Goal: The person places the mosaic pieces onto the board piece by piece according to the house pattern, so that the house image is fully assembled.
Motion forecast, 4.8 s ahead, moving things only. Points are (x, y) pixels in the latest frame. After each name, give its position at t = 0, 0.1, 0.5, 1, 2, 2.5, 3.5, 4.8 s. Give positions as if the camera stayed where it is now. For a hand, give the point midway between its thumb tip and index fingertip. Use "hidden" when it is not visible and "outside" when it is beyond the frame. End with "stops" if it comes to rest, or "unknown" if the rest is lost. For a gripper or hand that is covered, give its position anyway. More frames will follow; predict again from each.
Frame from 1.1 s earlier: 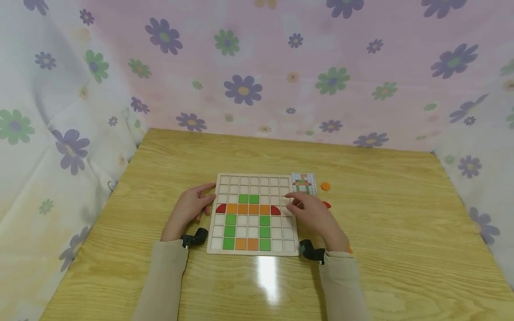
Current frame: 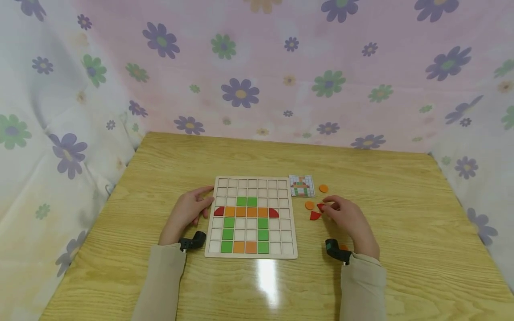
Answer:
red quarter-circle tile: (320, 206) (320, 206) (321, 205) (324, 197) (279, 198) (272, 187) (236, 196) (231, 200)
right hand: (328, 205) (327, 206) (328, 208) (326, 197) (284, 197) (276, 188) (241, 198) (235, 203)

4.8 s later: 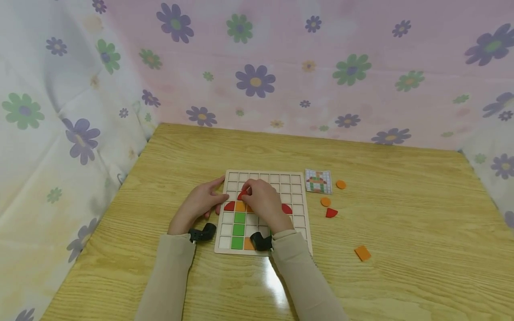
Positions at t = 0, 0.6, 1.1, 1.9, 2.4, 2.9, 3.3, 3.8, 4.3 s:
red quarter-circle tile: (331, 213) (331, 213) (331, 213) (331, 213) (330, 213) (329, 214) (329, 214) (337, 206) (337, 202)
right hand: (247, 196) (244, 195) (246, 200) (276, 202) (302, 206) (324, 207) (333, 207) (340, 207) (339, 202)

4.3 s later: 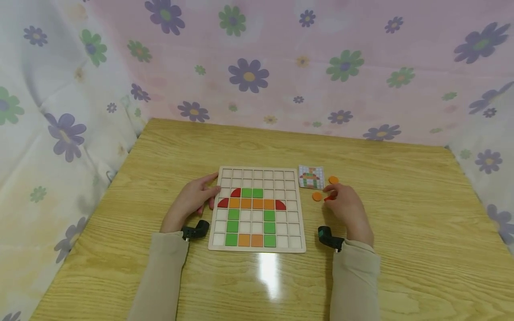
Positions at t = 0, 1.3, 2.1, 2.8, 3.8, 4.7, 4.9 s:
red quarter-circle tile: (330, 197) (308, 187) (283, 188) (271, 197) stops
right hand: (331, 197) (308, 189) (283, 190) (274, 194) (276, 193) (303, 203) (317, 207)

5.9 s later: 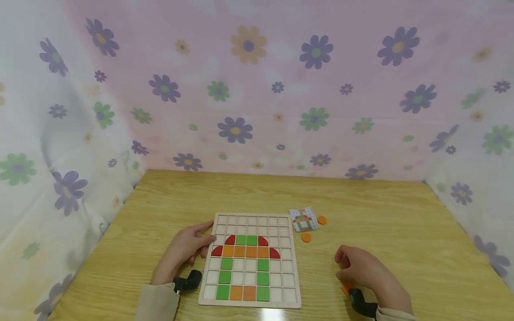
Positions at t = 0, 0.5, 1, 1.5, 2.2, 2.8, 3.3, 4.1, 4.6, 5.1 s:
orange square tile: (346, 290) (346, 290) (347, 289) (348, 288) (338, 274) (320, 254) (297, 244) (269, 227) (255, 225) (253, 228)
right hand: (342, 271) (340, 274) (339, 283) (349, 288) (341, 276) (319, 257) (298, 244) (271, 226) (258, 222) (255, 226)

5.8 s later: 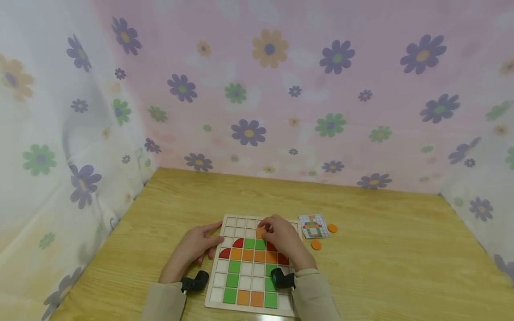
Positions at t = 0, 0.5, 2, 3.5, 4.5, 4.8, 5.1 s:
orange round tile: (316, 244) (316, 244) hidden (314, 246) (311, 243) (308, 236) (299, 235)
right hand: (264, 233) (262, 231) (305, 235) (319, 245) (316, 244) (312, 239) (301, 237)

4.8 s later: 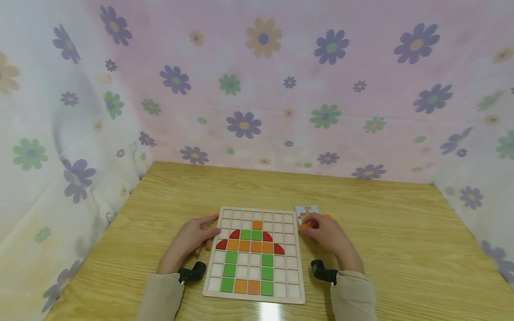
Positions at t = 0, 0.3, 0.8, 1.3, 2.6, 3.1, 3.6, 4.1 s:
orange round tile: (304, 226) (295, 226) (281, 224) (274, 217) (257, 215) stops
right hand: (307, 229) (297, 227) (284, 226) (277, 217) (262, 215) (264, 211) (272, 213) (291, 211)

